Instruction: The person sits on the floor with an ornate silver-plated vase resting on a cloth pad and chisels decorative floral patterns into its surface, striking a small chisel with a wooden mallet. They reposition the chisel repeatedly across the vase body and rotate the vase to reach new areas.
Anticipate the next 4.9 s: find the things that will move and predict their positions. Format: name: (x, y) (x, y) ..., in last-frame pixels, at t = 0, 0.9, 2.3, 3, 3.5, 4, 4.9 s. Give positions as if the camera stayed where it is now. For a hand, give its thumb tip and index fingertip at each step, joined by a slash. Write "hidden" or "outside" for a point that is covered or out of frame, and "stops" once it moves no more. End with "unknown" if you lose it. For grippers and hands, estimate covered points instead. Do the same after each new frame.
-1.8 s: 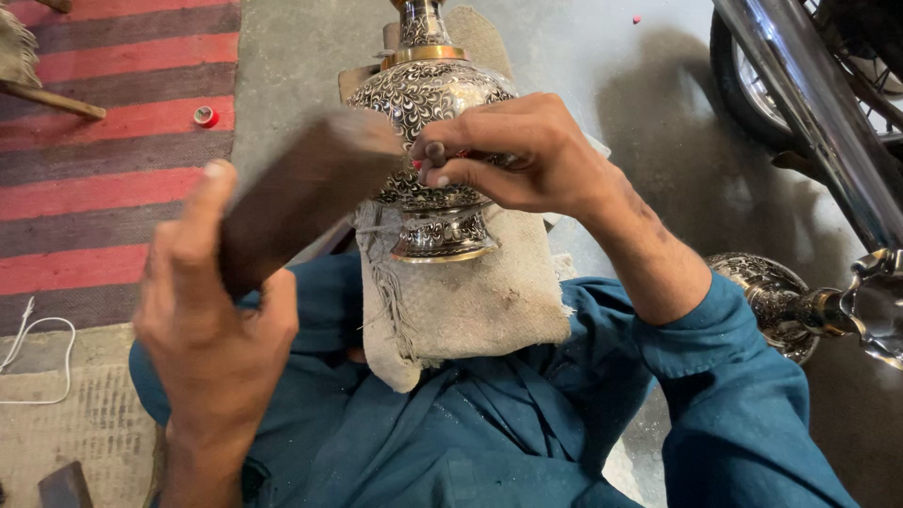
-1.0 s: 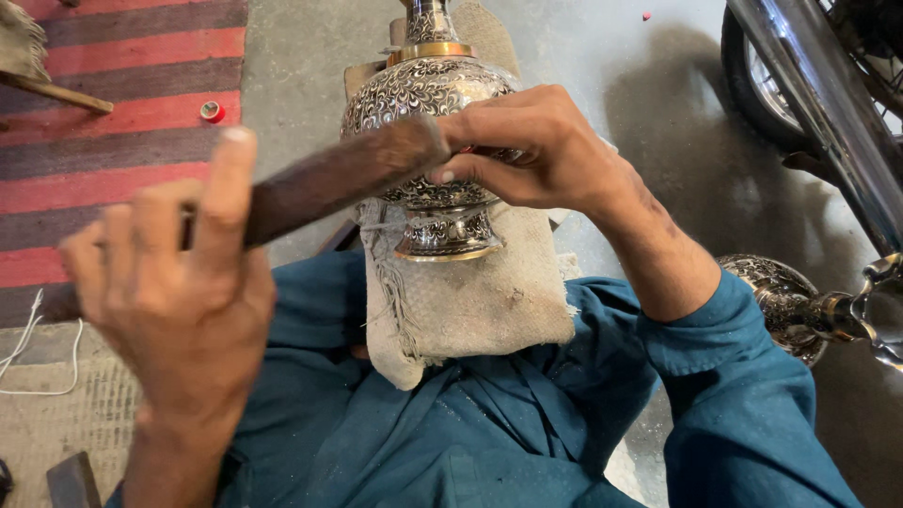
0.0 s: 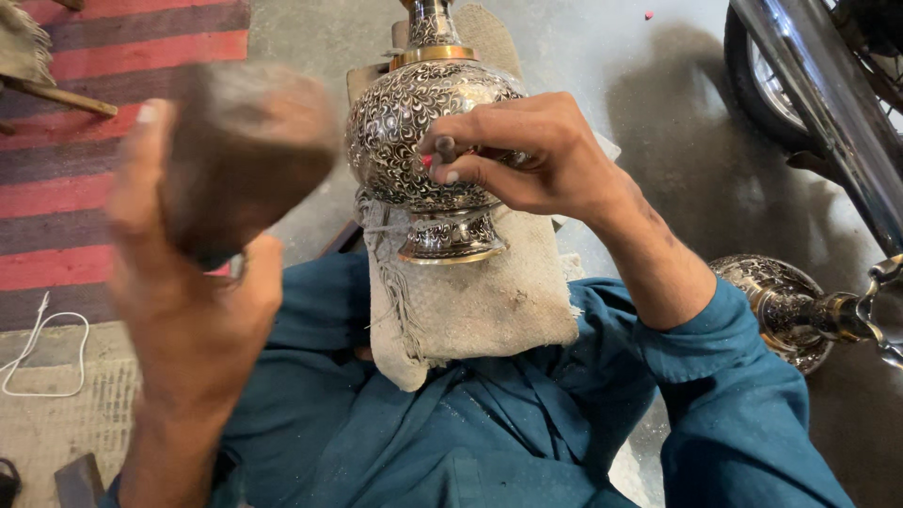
dark wooden mallet stick: (233, 176) (306, 212) (257, 182) (272, 147) (286, 184) (278, 184) (262, 152)
left hand: (237, 214)/(241, 121) (311, 274)/(257, 191) (215, 212)/(217, 122) (271, 225)/(215, 128) (242, 201)/(256, 103) (245, 202)/(254, 113) (226, 185)/(198, 104)
right hand: (448, 172)/(428, 130) (445, 158)/(433, 126) (447, 162)/(433, 129) (449, 161)/(437, 130) (452, 169)/(448, 148) (444, 166)/(438, 146) (441, 164)/(422, 124)

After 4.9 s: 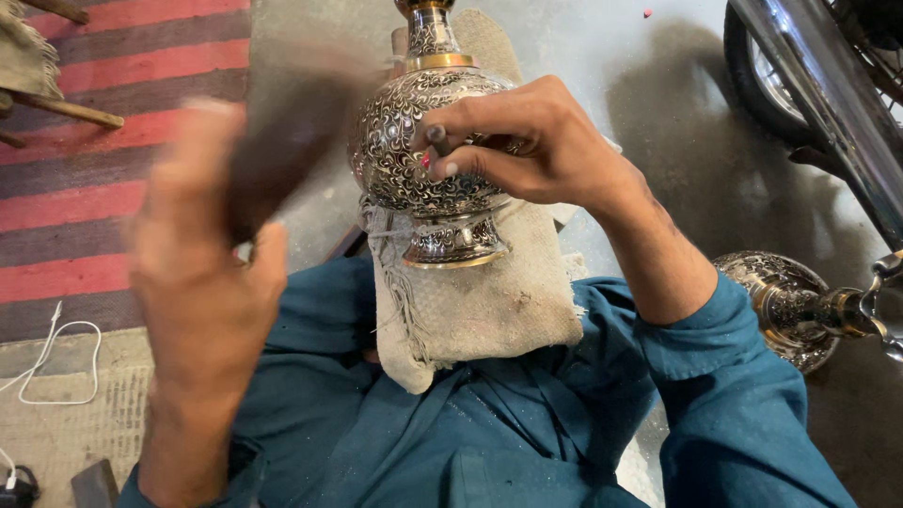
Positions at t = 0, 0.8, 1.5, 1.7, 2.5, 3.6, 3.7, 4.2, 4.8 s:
dark wooden mallet stick: (268, 162) (244, 186) (241, 265) (302, 282) (252, 82) (278, 95) (272, 82) (263, 98) (257, 88)
small chisel with red tape: (437, 144) (432, 146) (546, 82) (494, 124) (471, 128) (468, 139) (472, 133) (466, 134) (459, 136)
left hand: (233, 196)/(206, 119) (243, 215)/(233, 134) (332, 284)/(283, 246) (382, 295)/(341, 264) (220, 149)/(225, 10) (241, 135)/(258, 2) (240, 117)/(266, 8) (230, 123)/(263, 25) (222, 112)/(260, 14)
right hand: (443, 170)/(423, 132) (441, 169)/(419, 135) (529, 94)/(522, 54) (489, 144)/(484, 101) (460, 144)/(466, 109) (456, 151)/(461, 111) (461, 148)/(463, 109) (453, 149)/(446, 125) (450, 150)/(441, 132)

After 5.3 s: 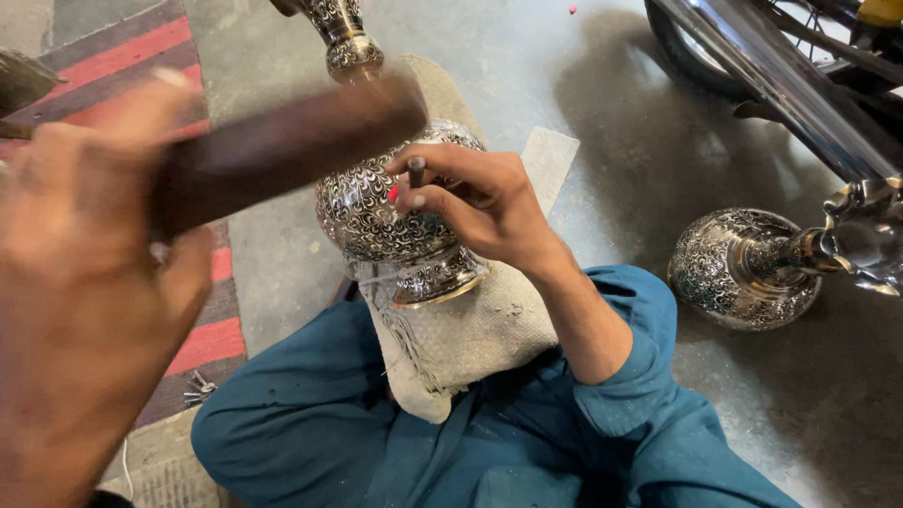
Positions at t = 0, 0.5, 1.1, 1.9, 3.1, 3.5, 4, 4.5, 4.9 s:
dark wooden mallet stick: (212, 176) (177, 162) (247, 309) (209, 221) (184, 198) (191, 187) (191, 181) (186, 170) (203, 200)
small chisel with red tape: (415, 176) (415, 178) (451, 161) (428, 175) (420, 177) (424, 163) (420, 171) stops
left hand: (187, 211)/(178, 105) (195, 197)/(179, 120) (281, 348)/(246, 325) (194, 269)/(185, 145) (156, 212)/(183, 118) (201, 251)/(161, 150) (218, 236)/(151, 134) (215, 251)/(187, 136) (183, 235)/(201, 147)
right hand: (409, 196)/(394, 164) (412, 199)/(398, 168) (442, 185)/(431, 152) (421, 192)/(415, 160) (410, 193)/(399, 163) (417, 183)/(404, 149) (416, 187)/(405, 157) stops

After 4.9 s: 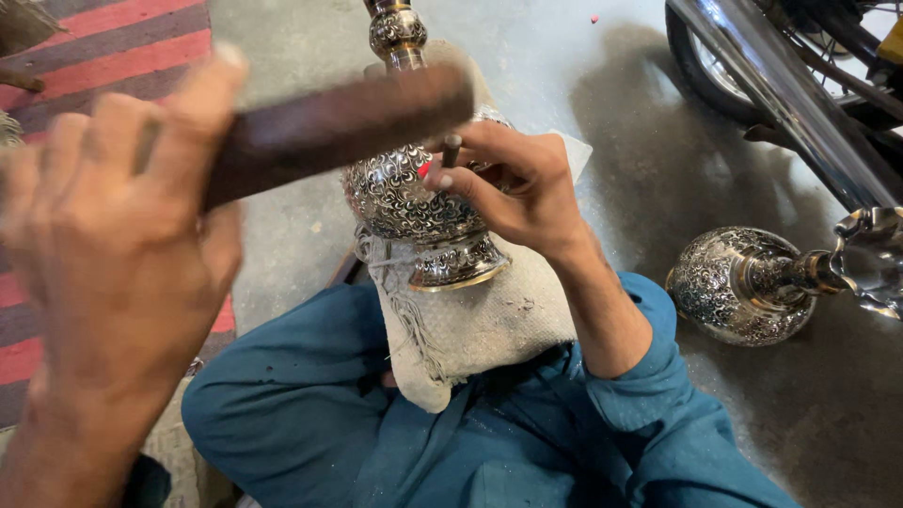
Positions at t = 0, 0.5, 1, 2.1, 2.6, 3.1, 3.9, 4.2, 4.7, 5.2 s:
dark wooden mallet stick: (247, 155) (252, 140) (263, 156) (360, 358) (382, 394) stops
small chisel with red tape: (449, 155) (447, 155) (443, 154) (486, 166) (561, 222) (516, 252) (524, 267) (567, 275) (585, 269) (606, 263)
ornate engraved silver vase: (427, 165) (427, 165) (427, 165) (427, 165) (427, 165) (430, 154) (441, 165) (442, 167) (450, 167) (425, 158)
left hand: (210, 193)/(243, 104) (242, 188)/(220, 79) (233, 184)/(238, 100) (392, 375)/(371, 357) (385, 358)/(355, 316) (423, 23)/outside (451, 40)/(421, 1) (370, 102)/(349, 58) (449, 70)/(422, 11) (341, 208)/(332, 174)
right hand: (444, 173)/(434, 142) (445, 170)/(430, 137) (437, 173)/(427, 140) (479, 183)/(475, 154) (549, 221)/(542, 218) (504, 252)/(494, 227) (518, 268)/(504, 239) (543, 270)/(543, 255) (531, 270)/(514, 240) (593, 266)/(592, 250)

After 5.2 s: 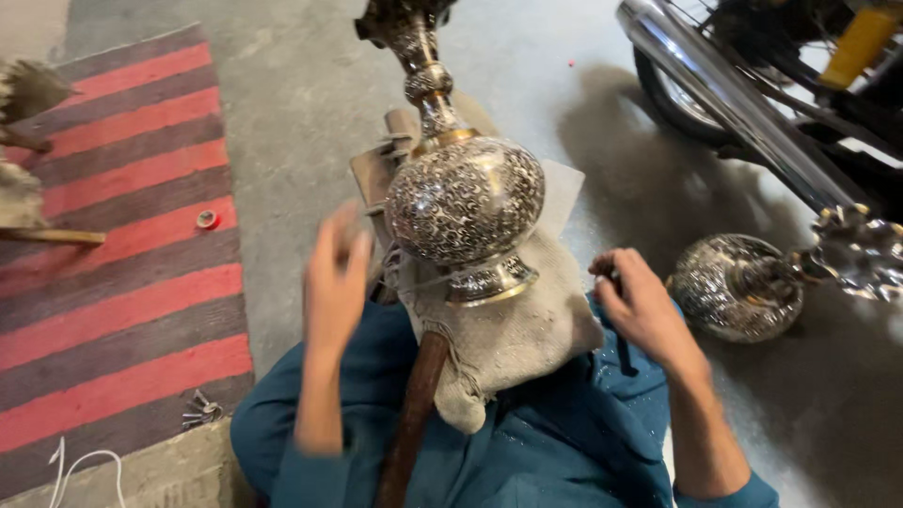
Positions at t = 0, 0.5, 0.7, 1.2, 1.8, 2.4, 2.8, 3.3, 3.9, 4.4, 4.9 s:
dark wooden mallet stick: (411, 423) (366, 384) (336, 384) (331, 314) (336, 210) (334, 213) (338, 220) (315, 213) (319, 205) (309, 197) (293, 193)
small chisel with red tape: (610, 277) (528, 178) (485, 184) (460, 190) (454, 194) (450, 197) (451, 205) (448, 199) (454, 196) (457, 195) (467, 185)
left hand: (364, 242)/(354, 212) (399, 416)/(381, 396) (394, 389)/(363, 358) (370, 346)/(345, 316) (303, 262)/(286, 169) (292, 240)/(296, 149) (300, 231)/(304, 154) (274, 235)/(291, 154) (281, 228)/(277, 143) (289, 223)/(293, 133) (270, 231)/(278, 149)
right hand: (598, 281)/(595, 266) (522, 191)/(521, 162) (477, 202)/(473, 168) (456, 208)/(447, 182) (455, 213)/(446, 188) (452, 217)/(443, 196) (454, 221)/(441, 200) (450, 218)/(437, 195) (448, 214)/(437, 181) (454, 212)/(443, 181) (459, 204)/(448, 174)

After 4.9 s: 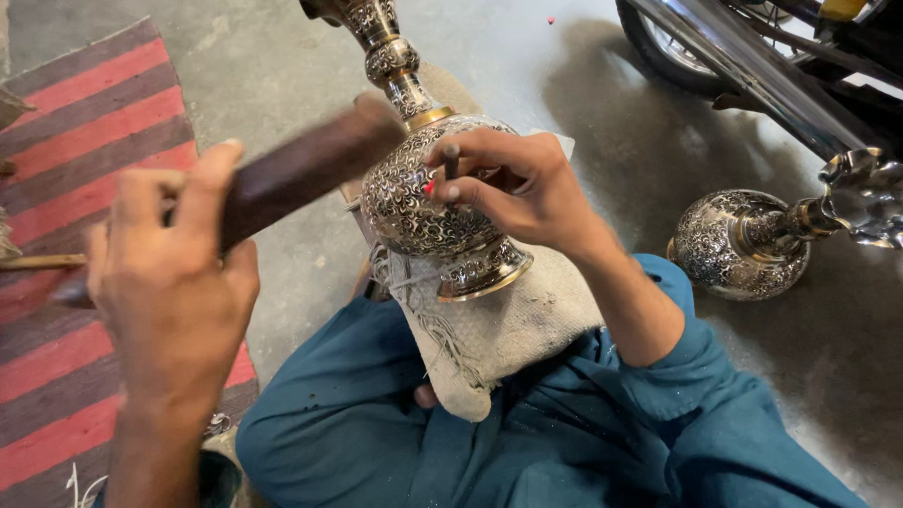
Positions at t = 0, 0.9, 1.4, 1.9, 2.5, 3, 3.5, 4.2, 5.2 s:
dark wooden mallet stick: (247, 202) (286, 191) (259, 172) (251, 175) (257, 164) (303, 354) (344, 347) (347, 337) (334, 267)
small chisel with red tape: (450, 167) (447, 169) (446, 166) (442, 169) (439, 172) (519, 140) (465, 192) (445, 180) (425, 177)
left hand: (241, 240)/(233, 149) (271, 220)/(267, 99) (256, 207)/(247, 86) (255, 209)/(233, 107) (260, 226)/(252, 128) (387, 349)/(351, 336) (404, 362)/(362, 342) (380, 360)/(318, 338) (323, 315)/(281, 256)
right hand: (443, 189)/(428, 156) (444, 188)/(437, 152) (444, 186)/(433, 151) (445, 188)/(433, 155) (441, 189)/(424, 159) (510, 157)/(506, 132) (466, 215)/(445, 188) (445, 200)/(435, 184) (439, 193)/(424, 173)

